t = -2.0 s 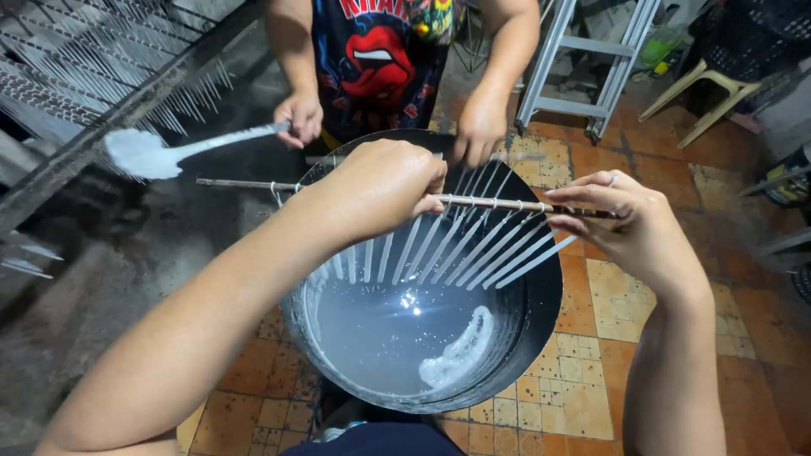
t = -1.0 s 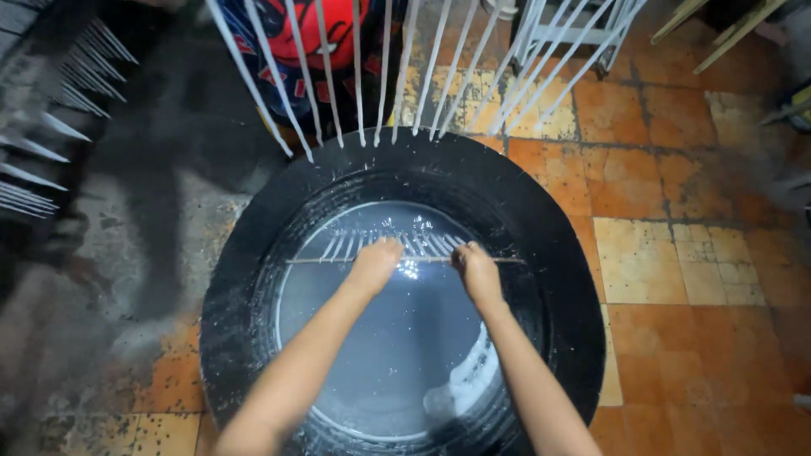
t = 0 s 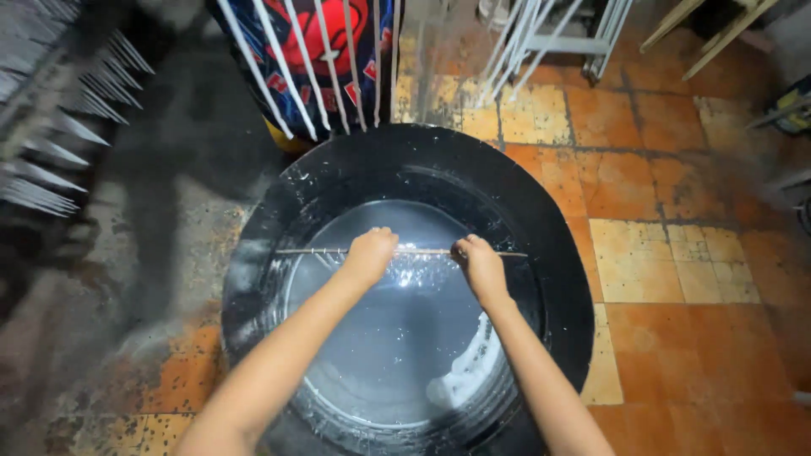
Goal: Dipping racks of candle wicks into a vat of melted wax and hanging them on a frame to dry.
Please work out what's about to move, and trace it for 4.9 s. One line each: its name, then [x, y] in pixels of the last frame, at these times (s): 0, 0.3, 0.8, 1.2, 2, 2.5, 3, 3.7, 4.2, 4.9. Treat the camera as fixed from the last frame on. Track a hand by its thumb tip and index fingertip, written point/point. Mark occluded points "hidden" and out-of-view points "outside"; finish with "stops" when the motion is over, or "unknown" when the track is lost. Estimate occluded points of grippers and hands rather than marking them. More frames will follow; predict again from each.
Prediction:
wooden rod with hanging white candles: [405, 253] [414, 277] [424, 389] [436, 411] [407, 374] [397, 360] [400, 367] [412, 362] [419, 361] [413, 280]
left hand: [389, 253]/[389, 252] [402, 271]/[394, 261] [445, 356]/[424, 341] outside [342, 429]/[338, 434] [335, 433]/[331, 439] [332, 433]/[333, 432] [332, 428]/[331, 428] stops
right hand: [453, 257]/[455, 256] [495, 280]/[498, 275] [505, 381]/[501, 362] [505, 417]/[494, 409] [462, 387]/[463, 379] [446, 372]/[448, 366] [444, 378]/[447, 371] [457, 375]/[458, 365] [459, 374]/[463, 368] [439, 283]/[444, 279]

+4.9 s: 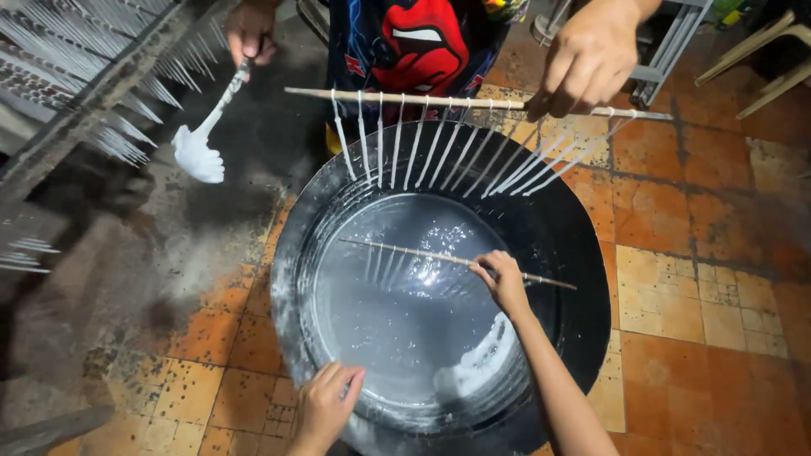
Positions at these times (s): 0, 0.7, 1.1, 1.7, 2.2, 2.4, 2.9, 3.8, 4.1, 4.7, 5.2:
wooden rod with hanging white candles: [446, 262] [431, 255] [436, 247] [467, 292] [494, 315] [488, 351] [446, 455] [410, 399] [421, 375] [446, 362] [456, 350]
left hand: [361, 374]/[361, 374] [353, 371]/[358, 375] [356, 371]/[358, 373] [362, 372]/[360, 374] [365, 380]/[359, 381] [366, 378]/[362, 377] [350, 383]/[362, 374] [372, 367]/[363, 356] [364, 378]/[356, 374] [412, 362]/[407, 360] [416, 351]/[407, 348]
right hand: [470, 268]/[474, 265] [442, 267]/[445, 264] [451, 254]/[458, 254] [512, 292]/[515, 283] [612, 325]/[620, 317] [630, 369]/[644, 364] outside [489, 420]/[492, 413] [493, 396]/[497, 388] [483, 374]/[487, 364] [485, 367]/[488, 355]

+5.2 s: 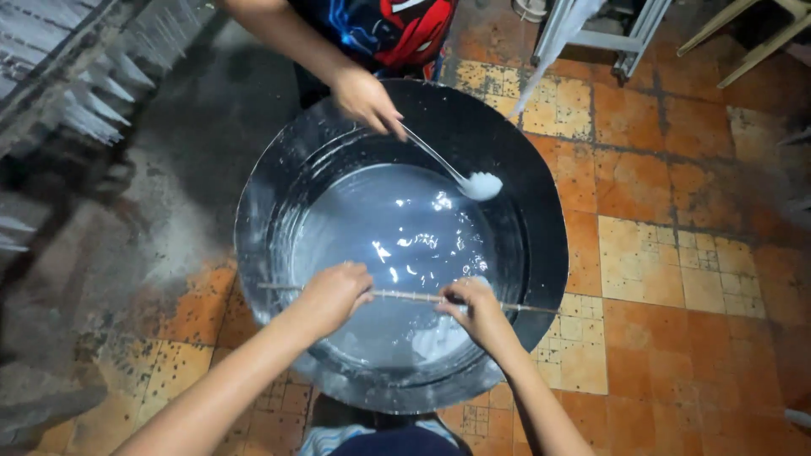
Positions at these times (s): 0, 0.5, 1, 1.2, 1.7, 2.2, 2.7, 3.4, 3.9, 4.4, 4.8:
wooden rod with hanging white candles: [408, 296] [409, 211] [395, 230] [391, 247] [389, 259] [388, 271] [382, 267] [350, 254] [354, 254] [365, 260] [388, 273]
left hand: [370, 299]/[361, 298] [374, 210]/[370, 206] [369, 238]/[366, 239] [368, 258]/[366, 256] [364, 270]/[362, 270] [360, 272]/[357, 269] [344, 266]/[341, 257] [311, 231]/[302, 223] [310, 227]/[305, 213] [333, 236]/[322, 211] [370, 252]/[358, 243]
right hand: [436, 311]/[439, 300] [446, 221]/[447, 214] [414, 242]/[417, 242] [411, 255]/[412, 258] [412, 268]/[414, 272] [415, 286]/[418, 283] [420, 278]/[425, 272] [483, 246]/[466, 224] [503, 239]/[485, 217] [503, 250]/[485, 229] [492, 272]/[474, 253]

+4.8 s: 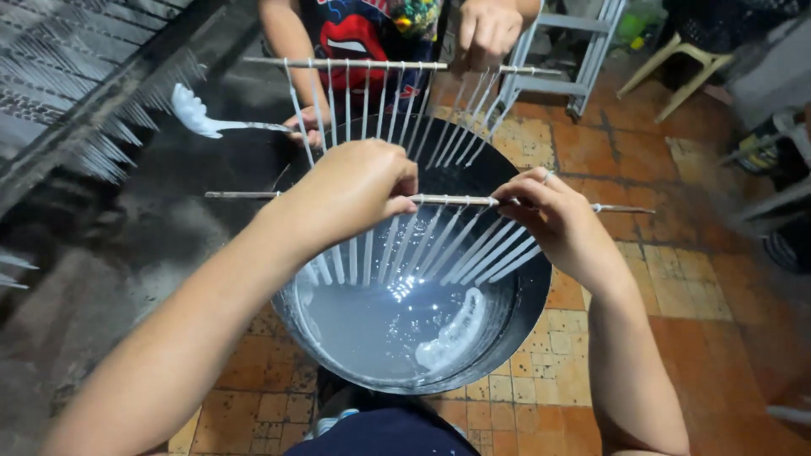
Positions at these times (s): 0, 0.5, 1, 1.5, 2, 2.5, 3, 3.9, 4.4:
wooden rod with hanging white candles: [428, 222] [409, 233] [396, 281] [393, 287] [404, 240] [426, 182] [424, 185] [423, 179] [407, 217]
left hand: [414, 207]/[404, 202] [392, 236]/[386, 229] [375, 282]/[373, 279] [371, 288]/[372, 286] [388, 239]/[383, 227] [413, 163]/[401, 153] [426, 159]/[414, 144] [417, 162]/[405, 155] [388, 214]/[386, 206]
right hand: [505, 213]/[492, 197] [453, 232]/[449, 225] [417, 278]/[419, 276] [416, 289]/[419, 285] [452, 240]/[457, 232] [509, 167]/[513, 145] [538, 161]/[541, 152] [514, 176]/[510, 153] [453, 224]/[453, 212]

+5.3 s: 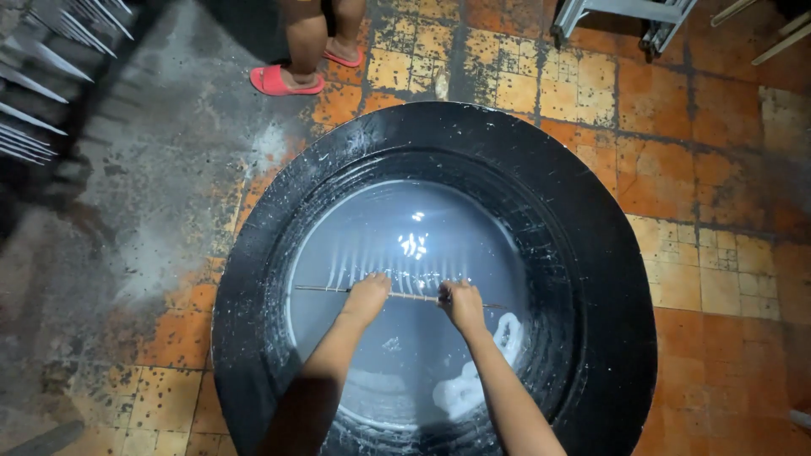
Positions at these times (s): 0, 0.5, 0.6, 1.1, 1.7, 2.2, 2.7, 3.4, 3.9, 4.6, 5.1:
wooden rod with hanging white candles: [405, 289] [409, 283] [410, 282] [431, 319] outside hidden hidden outside [433, 265] [411, 283] [444, 304]
left hand: [384, 295]/[382, 293] [387, 282]/[385, 278] [387, 282]/[388, 276] [399, 297]/[394, 283] outside unknown
right hand: [440, 306]/[442, 296] [447, 297]/[453, 286] [451, 295]/[456, 287] [508, 337]/[524, 326] outside unknown

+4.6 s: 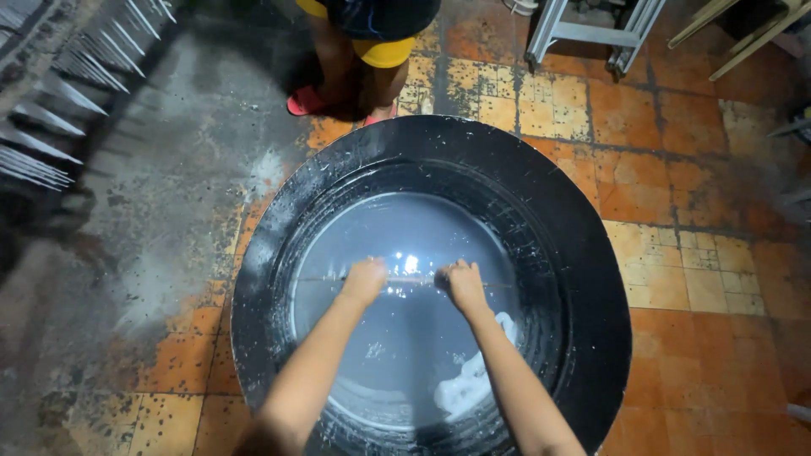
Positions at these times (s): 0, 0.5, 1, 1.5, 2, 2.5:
wooden rod with hanging white candles: [408, 280] [435, 266] [633, 308] hidden hidden hidden
left hand: [381, 273]/[379, 277] [425, 259]/[407, 246] [703, 227]/[611, 207] unknown
right hand: [438, 281]/[438, 280] [512, 264]/[518, 253] unknown

